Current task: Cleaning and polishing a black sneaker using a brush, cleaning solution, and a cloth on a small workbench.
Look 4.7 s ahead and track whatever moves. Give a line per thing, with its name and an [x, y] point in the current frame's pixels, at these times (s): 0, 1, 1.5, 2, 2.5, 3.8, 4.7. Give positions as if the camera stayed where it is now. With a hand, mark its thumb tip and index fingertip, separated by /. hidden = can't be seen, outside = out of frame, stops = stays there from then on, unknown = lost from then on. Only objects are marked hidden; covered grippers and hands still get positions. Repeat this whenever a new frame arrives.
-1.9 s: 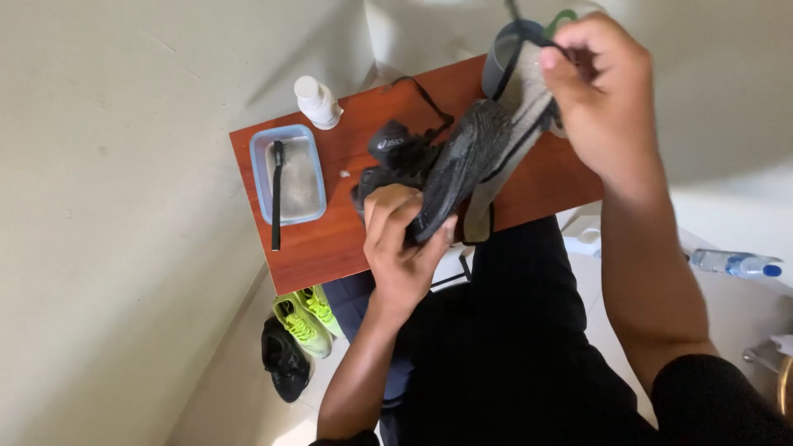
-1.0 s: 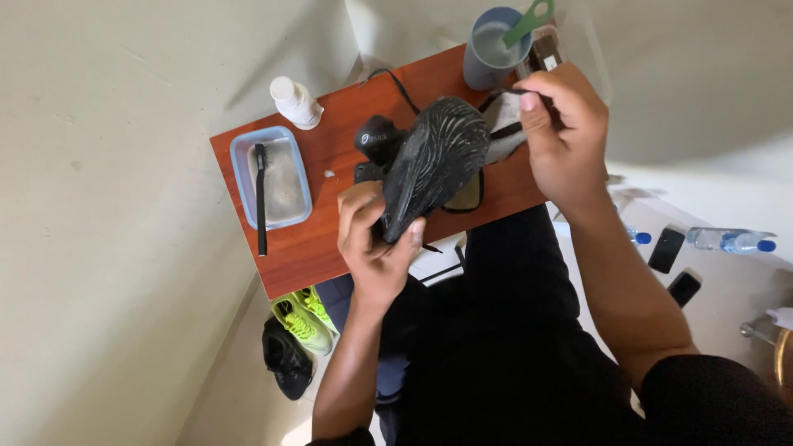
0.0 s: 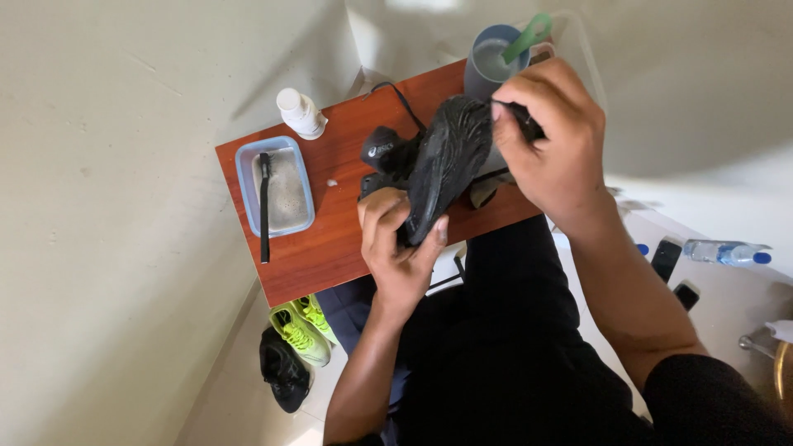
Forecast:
black sneaker: [434, 167] [428, 161] [413, 172] [411, 173] [486, 188] [405, 201] [405, 202]
olive cloth with black trim: [493, 171] [478, 193] [478, 176] [502, 171] [528, 175] stops
left hand: [442, 218]/[415, 209] [434, 215]/[405, 202] [387, 219]/[369, 192] [388, 220]/[369, 192] [543, 222]/[529, 204] [398, 253]/[347, 216] [399, 250]/[348, 215]
right hand: [503, 99]/[498, 101] [477, 114]/[481, 124] [472, 177]/[477, 168] [528, 190]/[513, 179] [527, 215]/[590, 139] [460, 196]/[466, 135] [449, 209]/[449, 159]

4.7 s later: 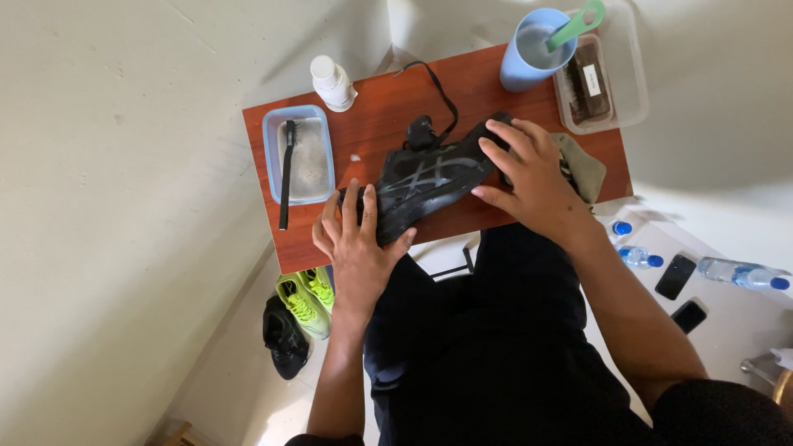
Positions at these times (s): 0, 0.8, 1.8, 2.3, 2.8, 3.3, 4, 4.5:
black sneaker: [428, 183] [433, 182] [412, 194] stops
dark wooden shoe brush: [587, 82] [587, 82] [583, 72] [655, 57] [665, 66] [684, 35] [660, 60] [622, 81]
left hand: [417, 230]/[371, 189] [426, 219]/[389, 176] [582, 165]/[581, 124] [595, 173]/[582, 128] [598, 171]/[587, 125] [593, 150]/[580, 96] [590, 147]/[573, 101] [550, 147]/[533, 107]
right hand: [474, 194]/[479, 143] [476, 193]/[486, 133] [575, 93]/[591, 55] [645, 81]/[660, 43] [648, 89]/[674, 63] [666, 63]/[735, 7] [661, 77]/[708, 30] [627, 101]/[674, 60]

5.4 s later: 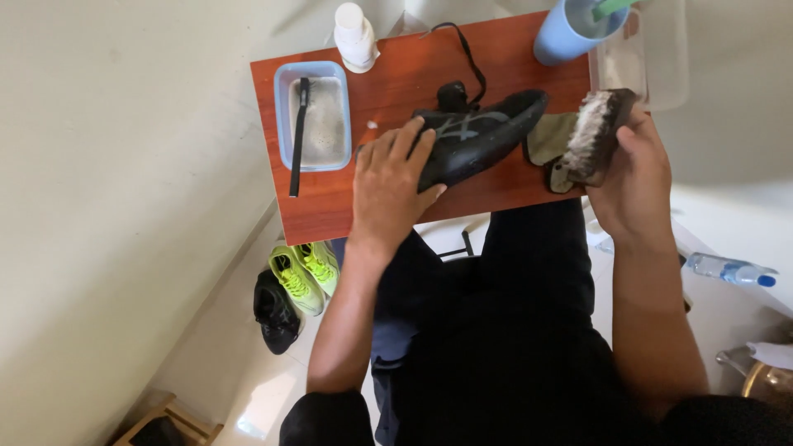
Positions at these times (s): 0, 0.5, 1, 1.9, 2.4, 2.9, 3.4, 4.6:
black sneaker: [461, 140] [457, 145] [423, 162] [487, 110] [498, 111] [518, 109] [501, 104] [489, 105]
dark wooden shoe brush: [600, 134] [633, 122] [603, 133] [593, 63] [586, 64] [612, 67] [601, 49] [582, 116]
left hand: [440, 189]/[431, 134] [430, 192]/[426, 134] [511, 151]/[516, 113] [545, 139]/[507, 115] [560, 134]/[515, 86] [579, 132]/[538, 82] [538, 131]/[517, 80] [530, 148]/[499, 96]
right hand: [616, 127]/[608, 100] [657, 114]/[639, 93] [628, 121]/[607, 96] [582, 106]/[641, 28] [577, 106]/[643, 42] [601, 110]/[676, 42] [582, 86]/[655, 7] [564, 148]/[627, 90]

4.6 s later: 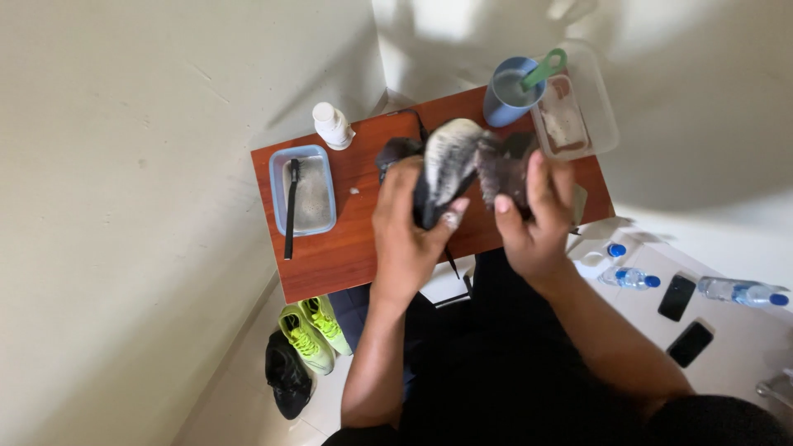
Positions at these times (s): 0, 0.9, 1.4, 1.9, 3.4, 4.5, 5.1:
black sneaker: [440, 167] [485, 203] [478, 176] [471, 180] [465, 175] stops
dark wooden shoe brush: [508, 171] [555, 149] [521, 200] [527, 162] [519, 159] [499, 197] [516, 157]
left hand: [469, 201]/[433, 164] [507, 243]/[495, 210] [502, 205]/[486, 168] [491, 208]/[473, 173] [484, 211]/[462, 166] [493, 207]/[463, 152] [484, 222]/[469, 169]
right hand: [501, 197]/[537, 148] [544, 164]/[562, 103] [516, 218]/[531, 190] [520, 192]/[566, 138] [513, 202]/[552, 144] [492, 230]/[531, 190] [509, 197]/[549, 139]

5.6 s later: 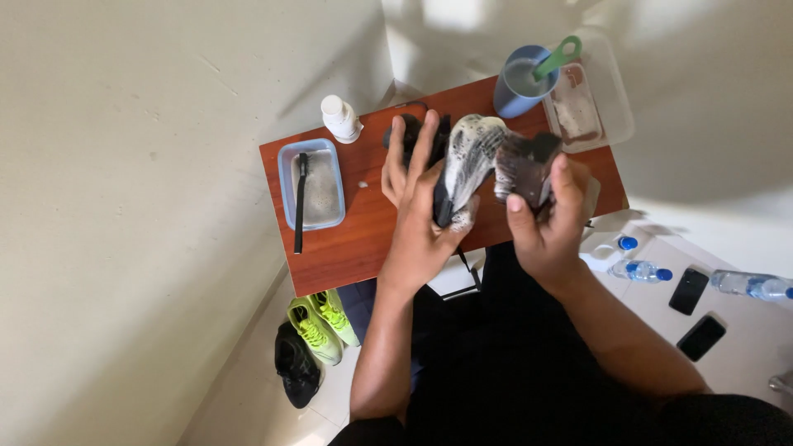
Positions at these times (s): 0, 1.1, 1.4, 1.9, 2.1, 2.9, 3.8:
black sneaker: [458, 164] [477, 172] [493, 179] [482, 175] [489, 179] [472, 156] [474, 154]
dark wooden shoe brush: [525, 167] [527, 181] [570, 146] [533, 183] [553, 168] [493, 220] [496, 219]
left hand: [477, 204]/[463, 159] [504, 210]/[487, 174] [503, 227]/[502, 181] [522, 225]/[511, 184] [512, 218]/[505, 179] [486, 197]/[478, 157] [492, 198]/[478, 148]
right hand: [516, 196]/[561, 160] [511, 210]/[517, 153] [554, 166]/[552, 115] [508, 210]/[517, 141] [529, 189]/[539, 138] [465, 254]/[484, 188] [469, 247]/[490, 188]

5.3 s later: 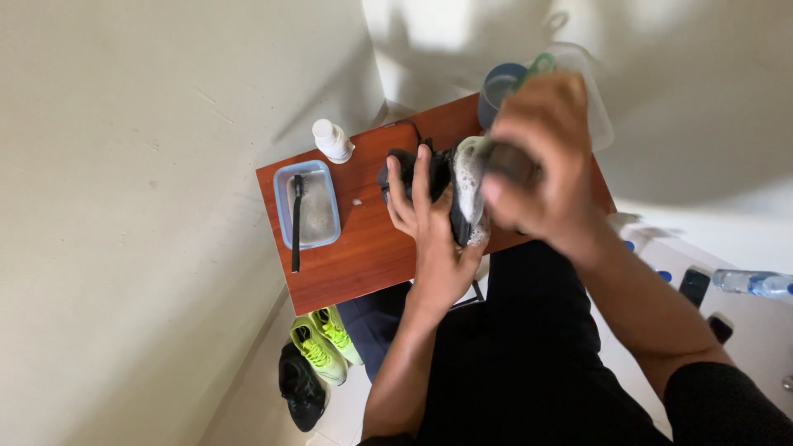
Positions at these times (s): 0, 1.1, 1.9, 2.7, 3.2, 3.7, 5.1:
black sneaker: [458, 183] [451, 177] [439, 177] [437, 171] [439, 167] [461, 178] [439, 170]
dark wooden shoe brush: [511, 161] [502, 124] [479, 196] [486, 177] [468, 218] [512, 117] [497, 161]
left hand: [487, 218]/[465, 176] [476, 213]/[452, 172] [487, 217]/[463, 181] [467, 215]/[438, 171] [460, 212]/[439, 171] [482, 214]/[460, 177] [465, 209]/[436, 180]
right hand: [483, 177]/[494, 140] [496, 131]/[493, 102] [450, 210]/[462, 159] [468, 192]/[476, 153] [446, 251]/[457, 200] [492, 130]/[489, 89] [482, 177]/[491, 138]

